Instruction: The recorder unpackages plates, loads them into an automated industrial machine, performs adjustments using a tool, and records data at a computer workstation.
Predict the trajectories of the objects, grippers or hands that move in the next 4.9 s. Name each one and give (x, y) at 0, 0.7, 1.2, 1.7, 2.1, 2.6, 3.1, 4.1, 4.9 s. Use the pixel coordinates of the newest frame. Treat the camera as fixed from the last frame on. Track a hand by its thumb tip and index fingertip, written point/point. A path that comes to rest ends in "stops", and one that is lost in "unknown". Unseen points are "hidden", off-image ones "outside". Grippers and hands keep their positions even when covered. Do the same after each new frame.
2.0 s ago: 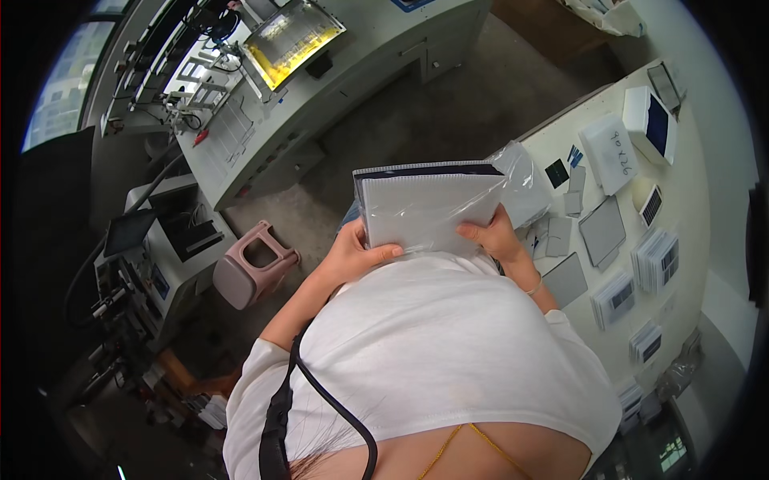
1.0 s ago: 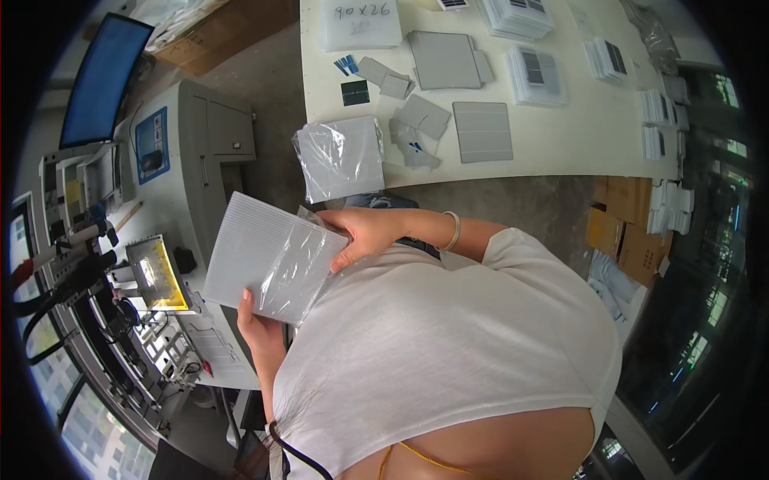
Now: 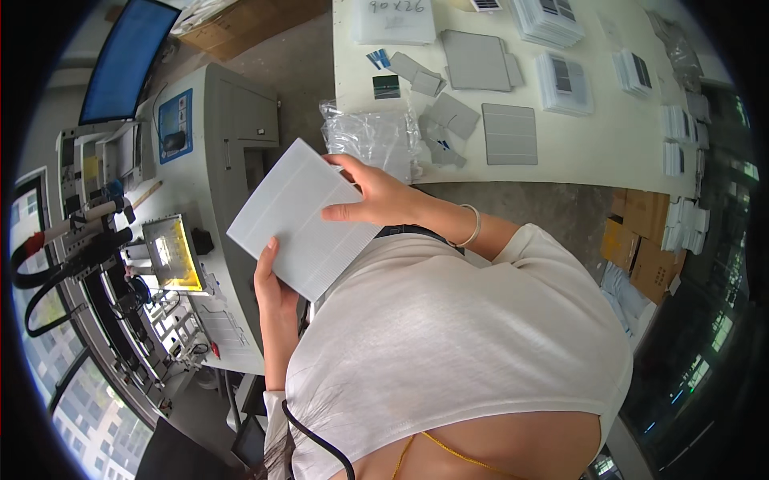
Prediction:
stack of gray solar cell plates: (305, 220) (317, 223) (292, 235) (316, 229) (335, 225) (312, 198) (307, 205) (313, 211) (294, 239)
white corrugated plastic sheet: (305, 220) (301, 225) (377, 138) (323, 161) (323, 161) (323, 161) (323, 161) (323, 161) hidden
white corrugated plastic sheet: hidden hidden hidden hidden hidden hidden hidden (407, 54) (370, 147)
left hand: (271, 237)/(281, 226) (288, 244)/(302, 228) (260, 256)/(269, 241) (281, 220)/(296, 216) (297, 184)/(320, 199) (290, 213)/(285, 200) (283, 211)/(297, 192) (281, 230)/(295, 201) (276, 254)/(283, 242)
right hand: (328, 217)/(320, 162) (364, 181)/(354, 146) (412, 102)/(408, 89) (300, 150)/(286, 162) (325, 184)/(317, 189) (325, 153)/(316, 160) (326, 208)/(309, 167) (481, 50)/(483, 26) (308, 192)/(304, 184)

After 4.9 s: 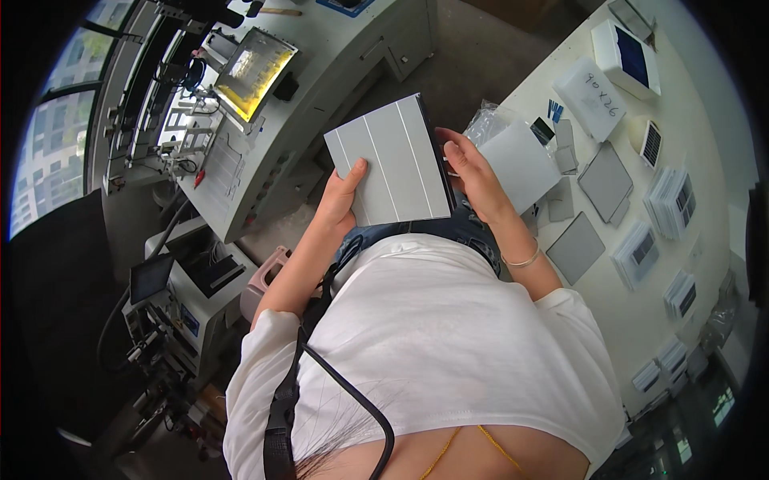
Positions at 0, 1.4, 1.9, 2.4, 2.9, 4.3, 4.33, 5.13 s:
stack of gray solar cell plates: (389, 162) (191, 164) (191, 138) (194, 133) (201, 132) (215, 138) (211, 144) (214, 133)
left hand: (364, 159)/(367, 154) (172, 183)/(179, 181) (174, 153)/(181, 153) (176, 142)/(182, 146) (182, 141)/(186, 145) (186, 144)/(193, 149) (188, 144)/(195, 150) (194, 137)/(204, 145)
right hand: (449, 145)/(440, 134) (181, 144)/(193, 142) (186, 121)/(194, 116) (192, 114)/(200, 100) (196, 111)/(202, 99) (212, 116)/(217, 112) (212, 117)/(216, 112) (203, 118)/(202, 113)

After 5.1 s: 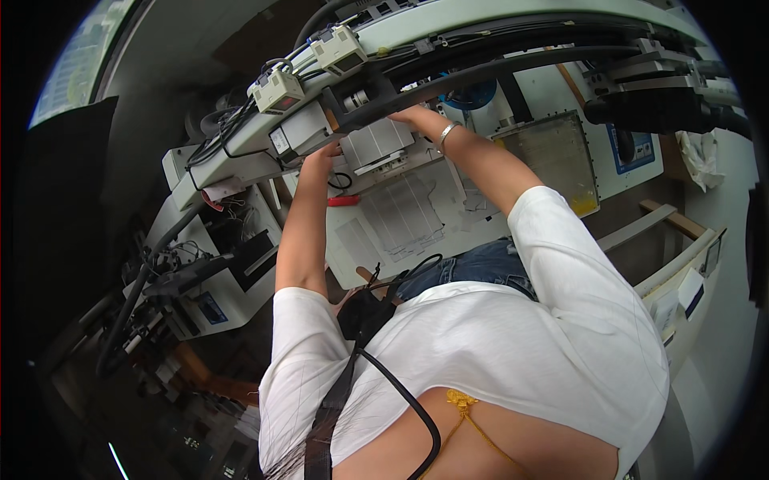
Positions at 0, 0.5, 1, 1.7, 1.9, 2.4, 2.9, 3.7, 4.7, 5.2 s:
clear plastic bag: hidden hidden hidden (618, 332) (618, 332) (616, 310) (628, 320) (584, 366) (610, 377) (610, 377)
white corrugated plastic sheet: hidden hidden hidden hidden hidden (607, 327) (615, 345) (598, 354) hidden hidden
white corrugated plastic sheet: hidden hidden hidden (617, 351) (617, 351) (611, 333) (617, 346) (596, 352) (604, 354) (604, 354)
stack of gray solar cell plates: hidden hidden hidden hidden hidden hidden (607, 335) (594, 310) (622, 348) (612, 367)
clear plastic bag: hidden hidden hidden hidden hidden (626, 380) (626, 380) (614, 339) (638, 379) (646, 386)
white corrugated plastic sheet: hidden hidden hidden hidden hidden hidden (607, 335) (594, 310) (620, 349) (612, 367)
left hand: (339, 127)/(346, 144) (342, 130)/(341, 134) (393, 251)/(398, 238) outside outside (616, 317)/(616, 295) (622, 321)/(621, 317) (608, 305)/(606, 290) (635, 365)/(634, 361) (634, 381)/(644, 339)
right hand: (377, 115)/(369, 98) (373, 103)/(371, 83) (430, 182)/(434, 148) (556, 330)/(564, 319) (588, 342)/(594, 334) (600, 343)/(599, 344) (608, 361)/(609, 353) (597, 367)/(602, 364) (612, 352)/(621, 342) (625, 368)/(623, 357)

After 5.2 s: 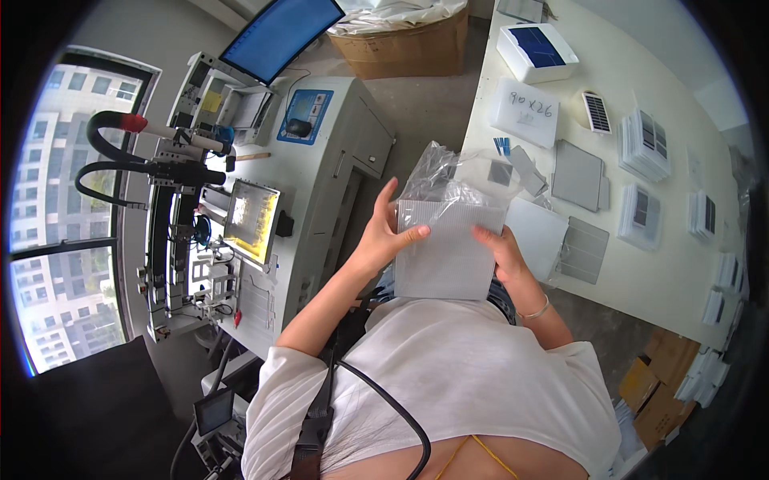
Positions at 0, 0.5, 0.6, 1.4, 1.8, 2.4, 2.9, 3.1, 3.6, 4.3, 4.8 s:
stack of gray solar cell plates: (447, 250) (412, 265) (413, 266) (402, 265) (408, 263) (400, 254) (389, 227) (369, 188) (433, 228) (420, 244) (387, 233)
clear plastic bag: (454, 208) (404, 231) (403, 235) (397, 274) (405, 286) (396, 282) (403, 287) (530, 242) (562, 178) stops
white corrugated plastic sheet: (447, 250) (411, 269) (412, 271) (403, 278) (408, 275) (399, 258) (388, 227) (366, 188) (433, 228) (521, 221) (539, 251)
left hand: (429, 231)/(398, 185) (390, 280)/(390, 263) (390, 285)/(390, 267) (374, 284)/(375, 266) (382, 302)/(384, 289) (375, 267)/(379, 253) (354, 232)/(366, 223) (333, 198)/(347, 191) (404, 224)/(412, 218) (389, 238)/(397, 232) (358, 232)/(365, 223)
right hand: (475, 228)/(467, 222) (438, 283)/(435, 270) (438, 288)/(436, 272) (427, 285)/(421, 264) (434, 279)/(428, 247) (425, 280)/(425, 254) (436, 283)/(435, 260) (548, 229)/(548, 221) (465, 230)/(479, 202) (539, 240)/(544, 226) (550, 258)/(569, 255)

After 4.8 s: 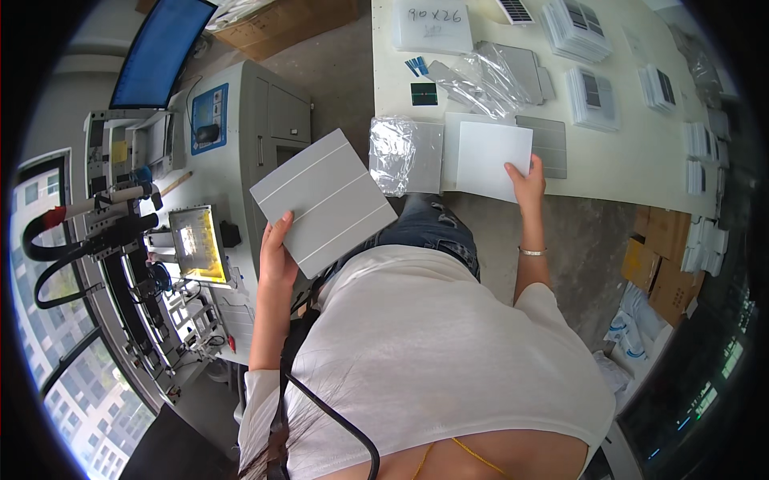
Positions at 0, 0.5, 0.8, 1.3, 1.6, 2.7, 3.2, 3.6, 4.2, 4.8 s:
stack of gray solar cell plates: (322, 202) (395, 213) (426, 215) (469, 184) (491, 194) (539, 226) (499, 158) (370, 186) (236, 341) (200, 352)
white corrugated plastic sheet: (494, 161) (488, 146) (488, 146) (488, 146) (488, 146) hidden hidden hidden hidden hidden
white corrugated plastic sheet: hidden hidden hidden (427, 170) (456, 190) (474, 151) (474, 143) (474, 136) (474, 136) hidden
left hand: (287, 215)/(294, 202) (365, 186)/(369, 180) (416, 177)/(417, 192) (470, 170)/(461, 170) (479, 190)/(477, 181) (454, 145)/(445, 138) (444, 138)/(444, 147) (341, 192)/(351, 199) (248, 337)/(255, 328) (222, 355)/(225, 350)
right hand: (509, 165)/(528, 156) (430, 151)/(419, 125) (430, 174)/(414, 173) (472, 158)/(445, 154) (487, 168)/(462, 160) (554, 221)/(539, 205) (518, 149)/(508, 139) (393, 157)/(388, 139) (243, 308)/(240, 292) (199, 324)/(204, 321)

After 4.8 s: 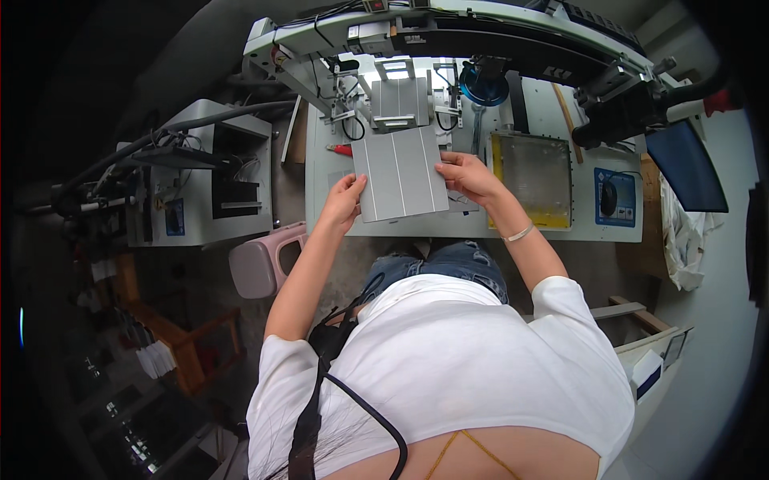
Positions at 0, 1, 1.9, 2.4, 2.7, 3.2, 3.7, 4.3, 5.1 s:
stack of gray solar cell plates: (400, 173) (394, 109) (400, 114) (400, 121) (402, 124) (401, 126) (397, 100) (397, 100) hidden
left hand: (364, 176)/(369, 176) (366, 96)/(362, 103) (371, 99)/(367, 101) (377, 102)/(371, 106) (380, 103)/(373, 108) (383, 100)/(373, 100) (364, 103)/(369, 107) (127, 439)/(140, 455) (559, 465)/(558, 462)
right hand: (436, 165)/(428, 161) (420, 97)/(422, 97) (427, 94)/(432, 90) (419, 89)/(426, 86) (423, 96)/(430, 89) (420, 99)/(426, 87) (424, 103)/(432, 92) (457, 205)/(464, 186) (505, 400)/(510, 397)

